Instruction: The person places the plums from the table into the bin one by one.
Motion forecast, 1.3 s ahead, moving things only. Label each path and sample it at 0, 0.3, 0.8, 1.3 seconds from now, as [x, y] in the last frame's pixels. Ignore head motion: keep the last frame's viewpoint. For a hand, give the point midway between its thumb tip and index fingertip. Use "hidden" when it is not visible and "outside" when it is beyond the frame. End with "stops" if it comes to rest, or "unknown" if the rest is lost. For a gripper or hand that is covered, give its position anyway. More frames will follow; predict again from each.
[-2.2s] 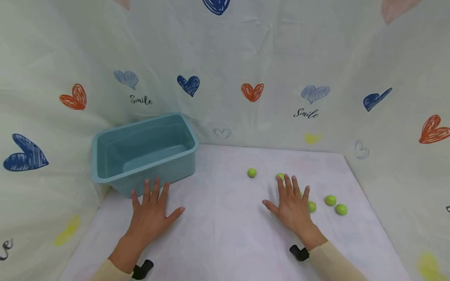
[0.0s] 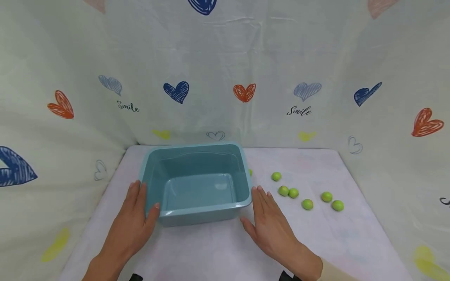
blue plastic bin: [196, 183] [202, 192] stops
left hand: [145, 195] [149, 203] [154, 192] [154, 192]
right hand: [245, 205] [255, 214] [251, 198] [251, 197]

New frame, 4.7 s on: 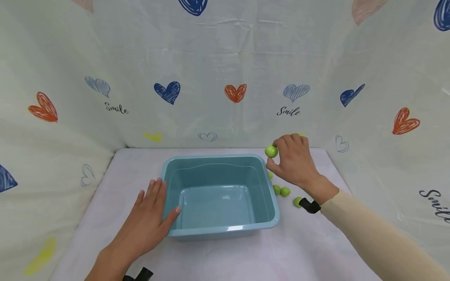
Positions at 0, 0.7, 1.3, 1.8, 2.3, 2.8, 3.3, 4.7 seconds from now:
green plum: [271, 151] [226, 198] [225, 199] [225, 197] [225, 197] [227, 211] stops
right hand: [273, 155] [226, 199] [225, 200] [225, 199] [225, 200] [224, 199] [242, 178] [332, 203]

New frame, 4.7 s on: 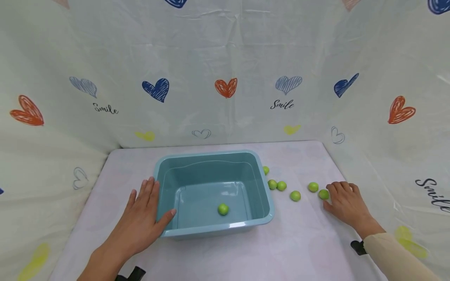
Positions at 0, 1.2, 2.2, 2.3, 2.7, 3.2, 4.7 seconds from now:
green plum: [323, 194] [320, 187] [264, 155] [252, 157] [207, 173] [194, 189] [196, 197]
right hand: [329, 197] [324, 190] [264, 155] [252, 156] [210, 172] [194, 189] [197, 197]

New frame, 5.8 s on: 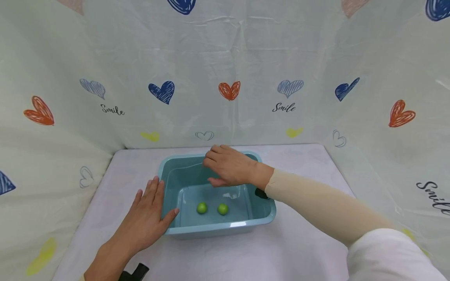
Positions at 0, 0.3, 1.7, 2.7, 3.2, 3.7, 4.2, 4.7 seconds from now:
green plum: [315, 187] [315, 187] [315, 187] [315, 186] [311, 180] [301, 172] [288, 164] [265, 151]
right hand: [206, 174] [225, 152] [319, 190] [318, 188] [315, 182] [305, 174] [292, 166] [268, 153]

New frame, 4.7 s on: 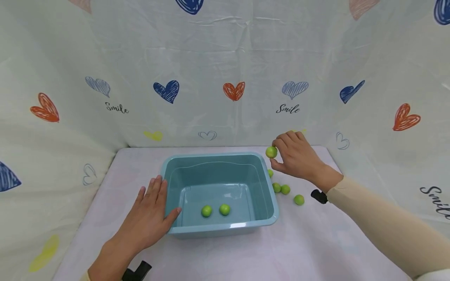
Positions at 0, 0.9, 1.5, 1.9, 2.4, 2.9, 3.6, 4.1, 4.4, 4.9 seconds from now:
green plum: [271, 152] [206, 175] [207, 192] [206, 194] [207, 194] [206, 194] [227, 199] [255, 205] stops
right hand: [272, 154] [206, 176] [207, 193] [206, 196] [205, 196] [206, 195] [207, 186] [242, 142] [278, 150] [298, 191]

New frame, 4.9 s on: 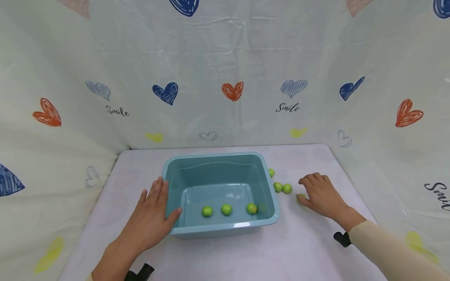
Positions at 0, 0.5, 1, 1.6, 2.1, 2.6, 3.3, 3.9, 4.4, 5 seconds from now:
green plum: [300, 197] [300, 197] [301, 198] [303, 192] [293, 172] [259, 155] [216, 161] [206, 173] [207, 181] [206, 185]
right hand: [300, 191] [303, 200] [303, 201] [305, 195] [295, 175] [262, 156] [218, 161] [207, 175] [207, 183] [207, 188]

